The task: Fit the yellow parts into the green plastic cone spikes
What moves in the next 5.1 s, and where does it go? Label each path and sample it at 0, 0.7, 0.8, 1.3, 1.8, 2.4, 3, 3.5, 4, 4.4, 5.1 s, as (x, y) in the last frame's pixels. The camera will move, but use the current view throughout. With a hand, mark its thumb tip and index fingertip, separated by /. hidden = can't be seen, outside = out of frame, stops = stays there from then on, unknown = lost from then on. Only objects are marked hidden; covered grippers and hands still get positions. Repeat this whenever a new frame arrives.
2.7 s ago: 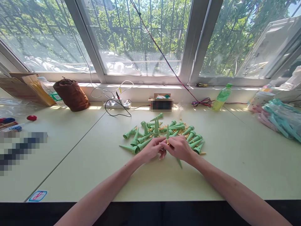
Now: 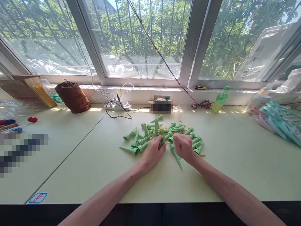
left hand: (165, 144)/(163, 146) (168, 144)/(162, 145) (166, 144)/(163, 147) (172, 152)/(166, 159) (174, 160)/(167, 165) stops
right hand: (175, 137)/(177, 147) (175, 134)/(178, 145) (175, 134)/(178, 145) (178, 125)/(182, 133) (174, 132)/(174, 135) (174, 132)/(174, 135) (174, 132)/(175, 135) (174, 134)/(173, 136) stops

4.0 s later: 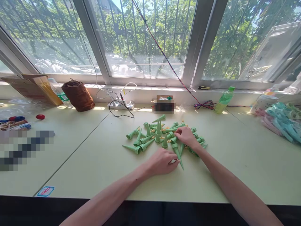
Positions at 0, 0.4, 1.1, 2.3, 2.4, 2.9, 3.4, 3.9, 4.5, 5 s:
green plastic cone spike: (165, 143) (165, 143) (165, 143) (165, 142) (164, 142) (166, 140) (162, 139) stops
small yellow plastic part: hidden hidden hidden (176, 132) (174, 132) (172, 135) (172, 134) (171, 135) (168, 139) (167, 139)
left hand: (177, 161)/(170, 166) (177, 161)/(170, 166) (177, 161)/(170, 166) (168, 143)/(165, 140) (168, 143)/(165, 142) (168, 142)/(164, 148) (165, 134)/(159, 145) (164, 134)/(161, 144) (166, 136)/(160, 146) (165, 137)/(164, 141)
right hand: (175, 133)/(175, 136) (176, 132)/(175, 136) (175, 134)/(175, 137) (177, 132)/(176, 133) (176, 132)/(174, 133) (174, 135)/(170, 135) (175, 135)/(171, 135) (174, 136)/(170, 137) (171, 139)/(167, 140) (171, 140)/(167, 139)

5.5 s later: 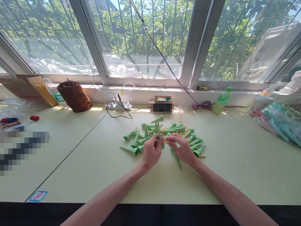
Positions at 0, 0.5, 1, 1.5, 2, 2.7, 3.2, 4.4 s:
right hand: (168, 141)/(165, 141) (168, 141)/(166, 142) (168, 141)/(167, 142) (169, 140)/(169, 145) (169, 142)/(167, 142) (168, 142)/(166, 142) (169, 140)/(169, 147) (169, 141)/(167, 143)

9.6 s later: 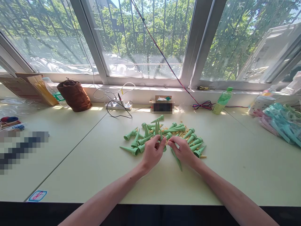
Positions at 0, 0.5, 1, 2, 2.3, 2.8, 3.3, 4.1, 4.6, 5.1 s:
green plastic cone spike: (161, 139) (162, 138) (162, 138) (164, 140) (165, 143) (165, 147) (165, 147) (166, 145) (165, 144) (166, 146)
left hand: (166, 139)/(162, 146) (165, 139)/(162, 145) (167, 141)/(166, 140) (170, 143)/(170, 142) (169, 145)/(171, 142) (169, 147)/(172, 144) stops

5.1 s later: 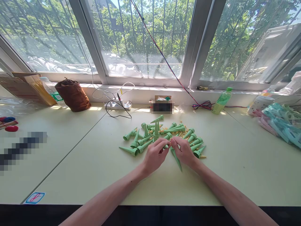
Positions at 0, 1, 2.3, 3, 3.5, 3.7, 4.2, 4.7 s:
green plastic cone spike: (166, 146) (166, 145) (165, 141) (165, 143) (158, 148) (144, 143) (134, 119) (139, 126)
left hand: (169, 146)/(171, 145) (168, 145)/(171, 145) (166, 145)/(168, 141) (166, 145)/(168, 147) (162, 146)/(163, 147) (149, 141)/(148, 144) (139, 117)/(138, 120) (145, 123)/(141, 127)
right hand: (171, 140)/(174, 148) (170, 139)/(175, 148) (168, 144)/(168, 143) (170, 141)/(168, 144) (167, 145)/(165, 150) (167, 145)/(165, 151) (167, 145)/(168, 152) (167, 145)/(168, 152)

